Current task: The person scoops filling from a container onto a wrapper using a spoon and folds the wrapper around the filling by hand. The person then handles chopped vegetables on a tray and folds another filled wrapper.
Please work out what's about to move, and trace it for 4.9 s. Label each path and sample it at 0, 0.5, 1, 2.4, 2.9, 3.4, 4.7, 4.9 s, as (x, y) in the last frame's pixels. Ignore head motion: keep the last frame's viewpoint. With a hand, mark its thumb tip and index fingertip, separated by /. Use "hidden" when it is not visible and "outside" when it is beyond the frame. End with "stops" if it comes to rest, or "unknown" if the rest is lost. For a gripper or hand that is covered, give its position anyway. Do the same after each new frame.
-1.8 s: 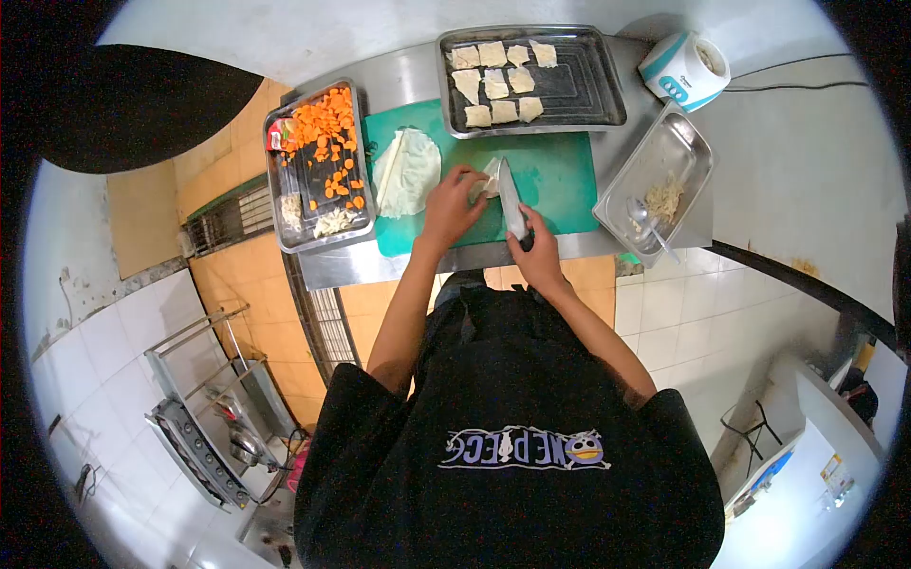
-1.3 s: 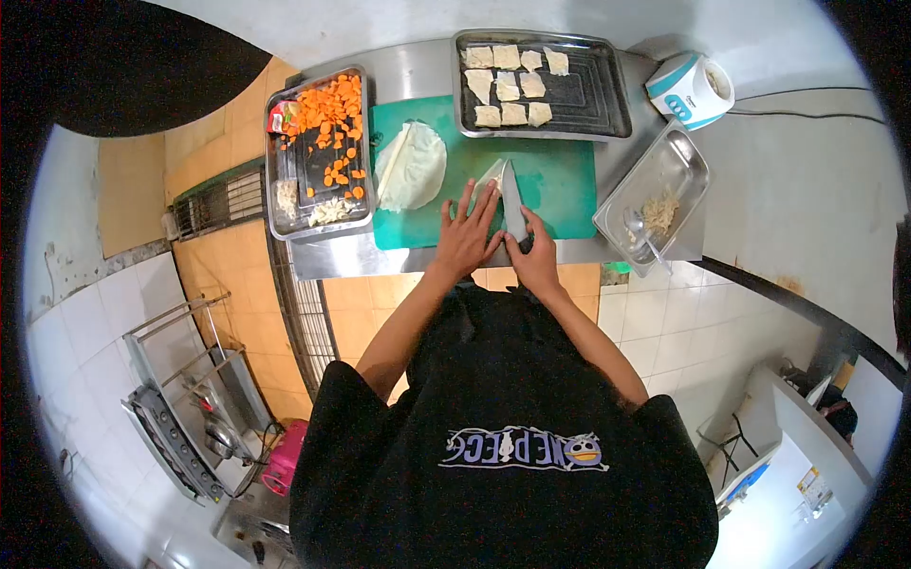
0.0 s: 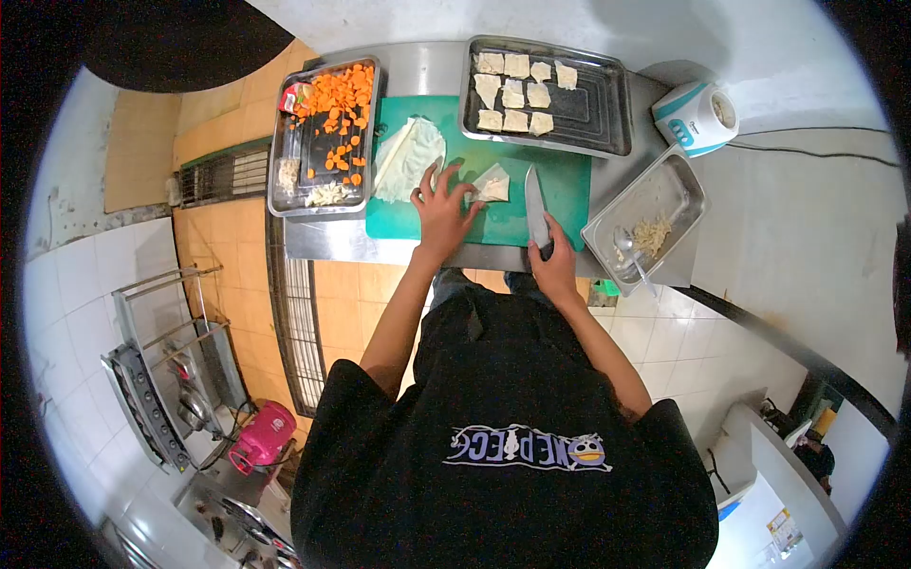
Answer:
kitchen knife with black handle: (537, 213) (523, 216) (490, 209) (488, 204) (486, 205) (485, 207) (532, 224) (537, 220)
left hand: (480, 204)/(472, 188) (475, 198)/(463, 179) (471, 201)/(461, 195) (479, 199)/(467, 184) (476, 199)/(461, 190) (478, 199)/(464, 192) (499, 194)/(490, 192) (500, 197)/(491, 193)
right hand: (530, 242)/(547, 213) (520, 250)/(535, 216) (490, 243)/(500, 214) (488, 235)/(498, 210) (487, 236)/(495, 212) (487, 237)/(494, 212) (530, 254)/(541, 228) (536, 252)/(546, 225)

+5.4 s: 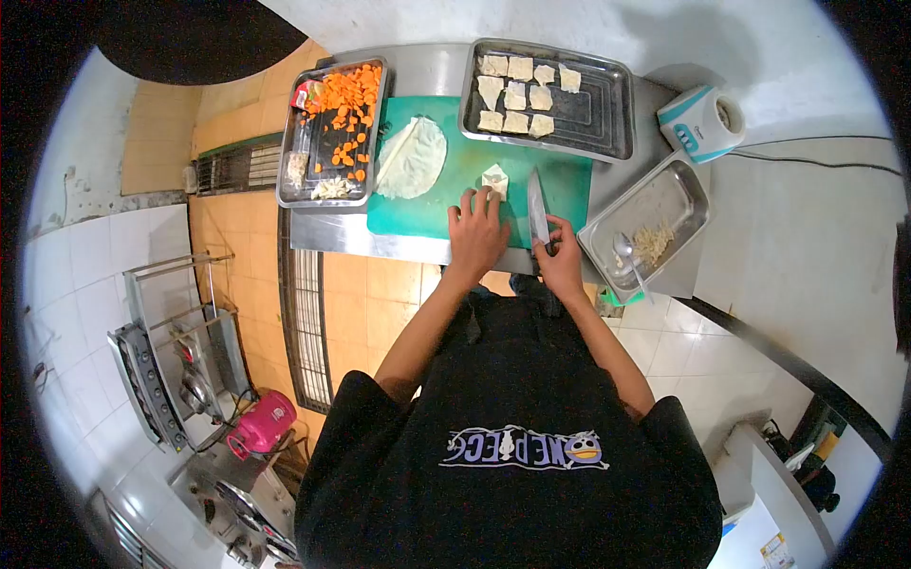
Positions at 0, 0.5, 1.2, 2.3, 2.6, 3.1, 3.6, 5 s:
left hand: (504, 223)/(495, 195) (512, 228)/(499, 187) (510, 235)/(504, 186) (475, 196)/(468, 196) (489, 206)/(488, 194) (488, 196)/(483, 191) (493, 208)/(490, 196) (501, 232)/(505, 191)
right hand: (532, 244)/(546, 219) (535, 233)/(550, 212) (535, 219)/(554, 199) (540, 213)/(560, 192) (535, 218)/(554, 191) (504, 192)/(506, 183) (504, 191)/(507, 185) (514, 187)/(517, 183)

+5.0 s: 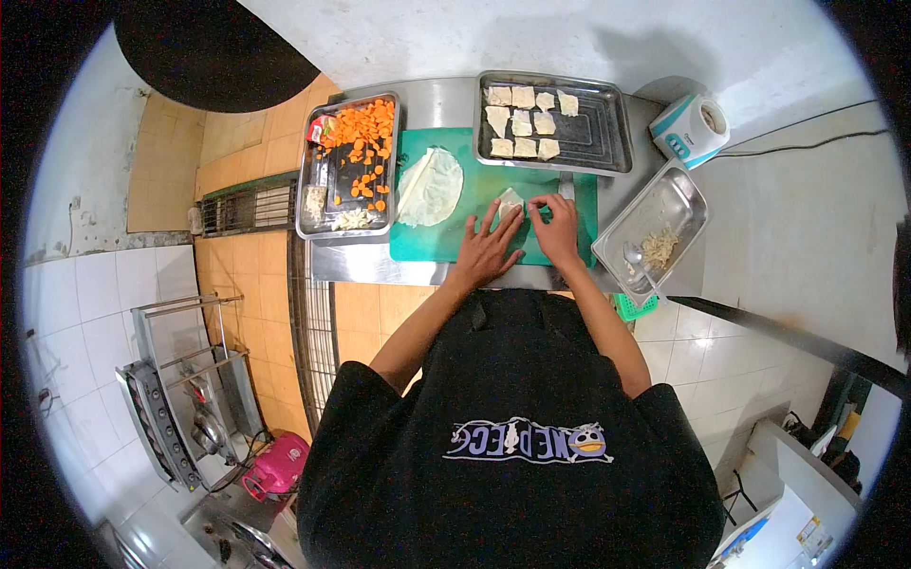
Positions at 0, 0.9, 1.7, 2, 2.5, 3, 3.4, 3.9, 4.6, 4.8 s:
left hand: (520, 251)/(521, 212) (508, 228)/(504, 224) (495, 218)/(492, 217) (498, 217)/(496, 216) (488, 221)/(483, 220) (470, 211)/(465, 203) (440, 219)/(433, 223) (443, 223)/(441, 226) (344, 231)/(322, 245) (350, 222)/(338, 230)
right hand: (529, 207)/(532, 203) (529, 208)/(531, 205) (518, 206)/(521, 203) (512, 210)/(514, 206) (516, 242)/(517, 210) (490, 247)/(485, 214) (506, 236)/(501, 207) (510, 232)/(505, 223) (457, 237)/(453, 230) (438, 242)/(432, 235)

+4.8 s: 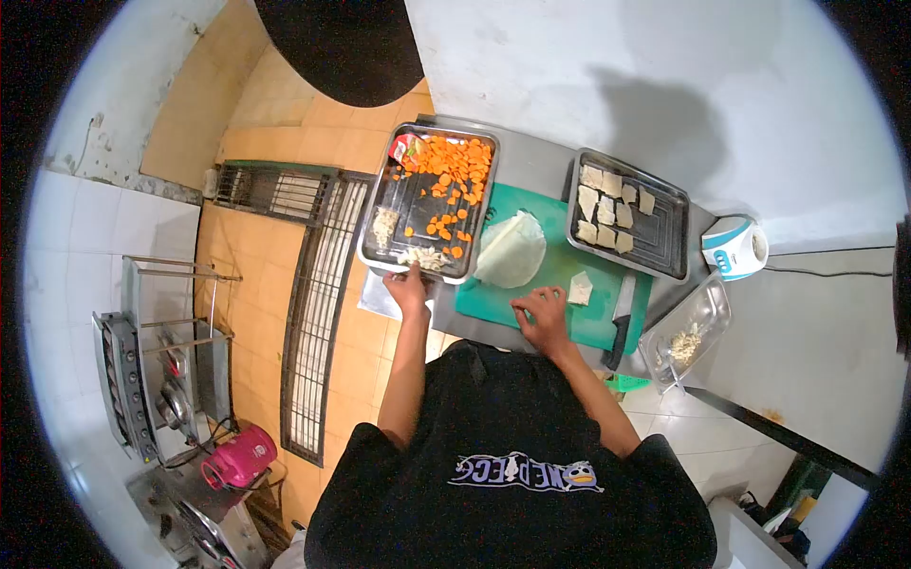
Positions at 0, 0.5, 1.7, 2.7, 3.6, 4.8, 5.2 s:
metal tray of chopped carrots and garlic: (428, 202) (429, 212) (462, 266) (417, 231) (421, 218) (439, 229) (439, 229)
left hand: (416, 259)/(397, 262) (405, 273)/(385, 257) (398, 327)/(398, 309) (392, 294)/(384, 284) (394, 279)/(392, 289) (581, 316)/(583, 289) (570, 271)/(574, 263)
right hand: (515, 310)/(513, 303) (520, 302)/(518, 296) (505, 275)/(503, 253) (425, 203)/(428, 199) (449, 187)/(448, 193) (594, 277)/(594, 270) (589, 297)/(589, 292)

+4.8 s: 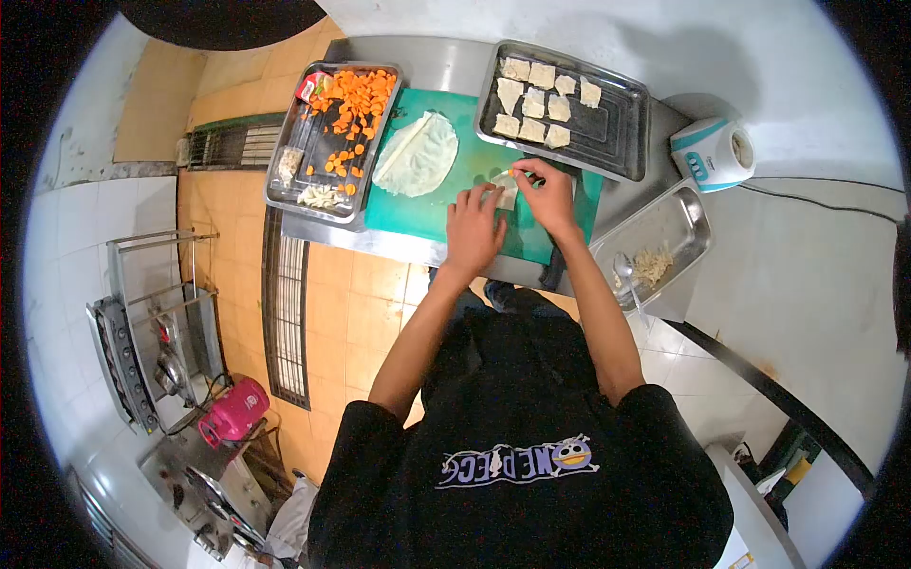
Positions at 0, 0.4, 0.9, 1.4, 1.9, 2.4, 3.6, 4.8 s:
small carrot slice: (511, 172) hidden hidden hidden hidden (499, 201) (529, 193) (526, 193)
left hand: (500, 220)/(499, 189) (487, 170)/(492, 162) (497, 209)/(497, 200) (485, 199)/(482, 197) (485, 196)/(481, 194) (486, 197)/(482, 198) (520, 231)/(505, 201) (507, 175)/(499, 167)
right hand: (512, 173)/(513, 166) (507, 197)/(505, 191) (514, 193)/(513, 186) (510, 201)/(510, 193) (505, 213)/(502, 203) (502, 208)/(504, 196) (526, 194)/(527, 188) (526, 194)/(527, 188)

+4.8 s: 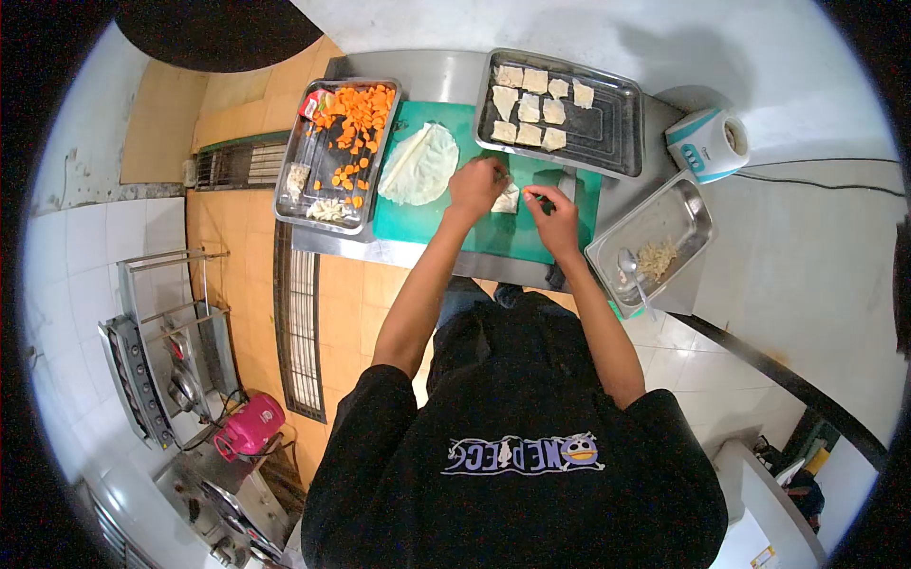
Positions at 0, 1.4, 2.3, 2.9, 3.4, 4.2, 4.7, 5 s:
small carrot slice: (527, 195) hidden (532, 192) (531, 182) (530, 174) stops
left hand: (507, 179)/(500, 172) (505, 201)/(503, 195) (508, 180)/(502, 173) (490, 196)/(486, 189) (492, 198)/(486, 191) (494, 203)/(490, 189) (503, 207)/(498, 204) (508, 206)/(504, 204)
right hand: (526, 196)/(527, 190) (521, 201)/(523, 195) (528, 194)/(531, 188) (534, 184)/(534, 173) (519, 213)/(522, 199) (513, 206)/(515, 195) stops

